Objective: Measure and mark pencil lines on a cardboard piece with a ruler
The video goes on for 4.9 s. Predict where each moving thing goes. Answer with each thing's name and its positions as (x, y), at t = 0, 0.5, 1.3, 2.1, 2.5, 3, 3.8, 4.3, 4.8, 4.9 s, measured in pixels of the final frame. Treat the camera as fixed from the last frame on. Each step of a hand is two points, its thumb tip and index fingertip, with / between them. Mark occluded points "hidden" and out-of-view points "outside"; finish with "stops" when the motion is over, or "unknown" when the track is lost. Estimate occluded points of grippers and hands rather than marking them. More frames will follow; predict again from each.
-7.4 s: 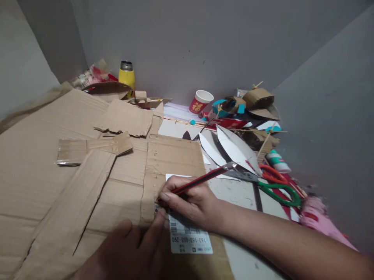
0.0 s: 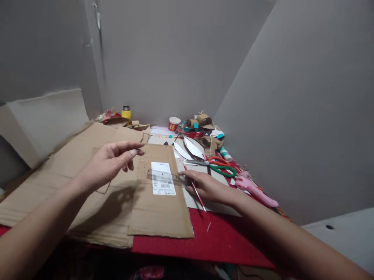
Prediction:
red and black pencil: (195, 187) (211, 178) (190, 172) (186, 169) (188, 170) (188, 170) (187, 168) (188, 171) (186, 173) (185, 173)
clear plastic ruler: (166, 177) (156, 187) (134, 207) (138, 201) (141, 195) (142, 190) (142, 189) (143, 190) (141, 196) (140, 198)
left hand: (140, 152)/(145, 147) (216, 85)/(211, 115) (147, 170)/(138, 156) (145, 166)/(145, 161) (145, 174)/(147, 165) (143, 184)/(145, 166) (143, 186)/(147, 166) (143, 184)/(149, 165) (141, 184)/(147, 167) (141, 183)/(146, 167)
right hand: (188, 188)/(177, 176) (190, 172)/(189, 174) (175, 163)/(168, 163) (168, 163)/(160, 169) (167, 165)/(160, 169) (166, 165)/(160, 170) (164, 165)/(159, 170) (165, 166)/(159, 171) (164, 167)/(158, 169) (164, 168)/(158, 169)

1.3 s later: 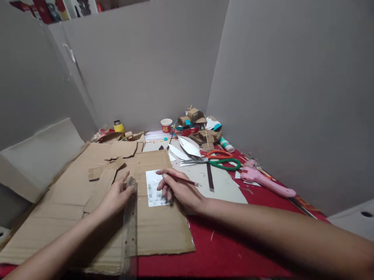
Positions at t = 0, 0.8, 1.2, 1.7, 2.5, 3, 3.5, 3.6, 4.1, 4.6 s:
red and black pencil: (179, 179) (177, 176) (179, 177) (180, 176) (178, 175) (180, 177) (178, 180) (177, 180) (168, 171) (165, 170)
clear plastic ruler: (130, 226) (134, 218) (135, 211) (136, 206) (138, 204) (137, 206) (137, 213) (137, 215) (135, 220) (137, 218)
left hand: (137, 185)/(130, 170) (138, 180)/(140, 174) (138, 188)/(140, 178) (138, 198)/(139, 179) (139, 201)/(141, 178) (139, 198)/(142, 177) (138, 198)/(141, 179) (137, 198)/(141, 180) (138, 196)/(139, 181) (141, 200)/(143, 181)
right hand: (162, 173)/(158, 173) (158, 173)/(152, 180) (158, 175)/(153, 180) (157, 175)/(154, 181) (155, 175)/(153, 181) (156, 176)/(153, 182) (155, 178)/(151, 180) (155, 178)/(151, 180) (152, 174)/(148, 175) (149, 171)/(147, 171)

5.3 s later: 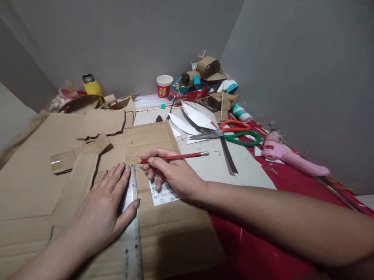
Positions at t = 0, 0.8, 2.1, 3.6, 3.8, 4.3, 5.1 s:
red and black pencil: (173, 158) (174, 158) (175, 157) (165, 161) stops
right hand: (149, 161)/(142, 160) (148, 161)/(141, 160) (149, 163)/(145, 161) (141, 164)/(141, 165) stops

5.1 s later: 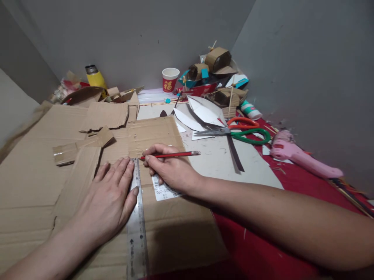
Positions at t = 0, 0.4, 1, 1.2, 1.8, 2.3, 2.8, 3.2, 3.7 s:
red and black pencil: (169, 156) (168, 156) (170, 154) (169, 155) (169, 160) (167, 163) stops
right hand: (144, 157)/(144, 158) (145, 158)/(143, 160) (145, 163)/(148, 166) (148, 164)/(147, 168) (149, 174)/(151, 178) (150, 179)/(153, 183) (150, 185)/(152, 187) (150, 179)/(151, 182) (151, 185)/(152, 186)

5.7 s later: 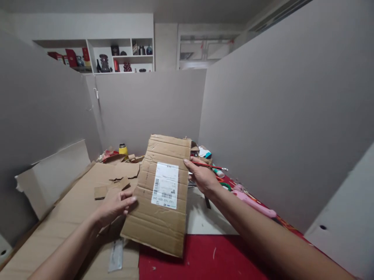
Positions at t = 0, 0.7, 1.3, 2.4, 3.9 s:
red and black pencil: (207, 166) (197, 178) (196, 178) (197, 183) (191, 185)
clear plastic ruler: (118, 247) (118, 247) (121, 230) (125, 233) (125, 188)
cardboard piece with shipping label: (161, 192) (159, 190) (167, 200) (169, 196) (165, 206)
left hand: (139, 198)/(144, 198) (135, 192)/(135, 202) (125, 218)/(122, 214) (116, 247)/(119, 237) (130, 190)/(126, 191)
right hand: (183, 161)/(184, 162) (175, 175)/(174, 177) (175, 180)/(174, 181) (177, 185)/(187, 191) (172, 185)/(173, 187)

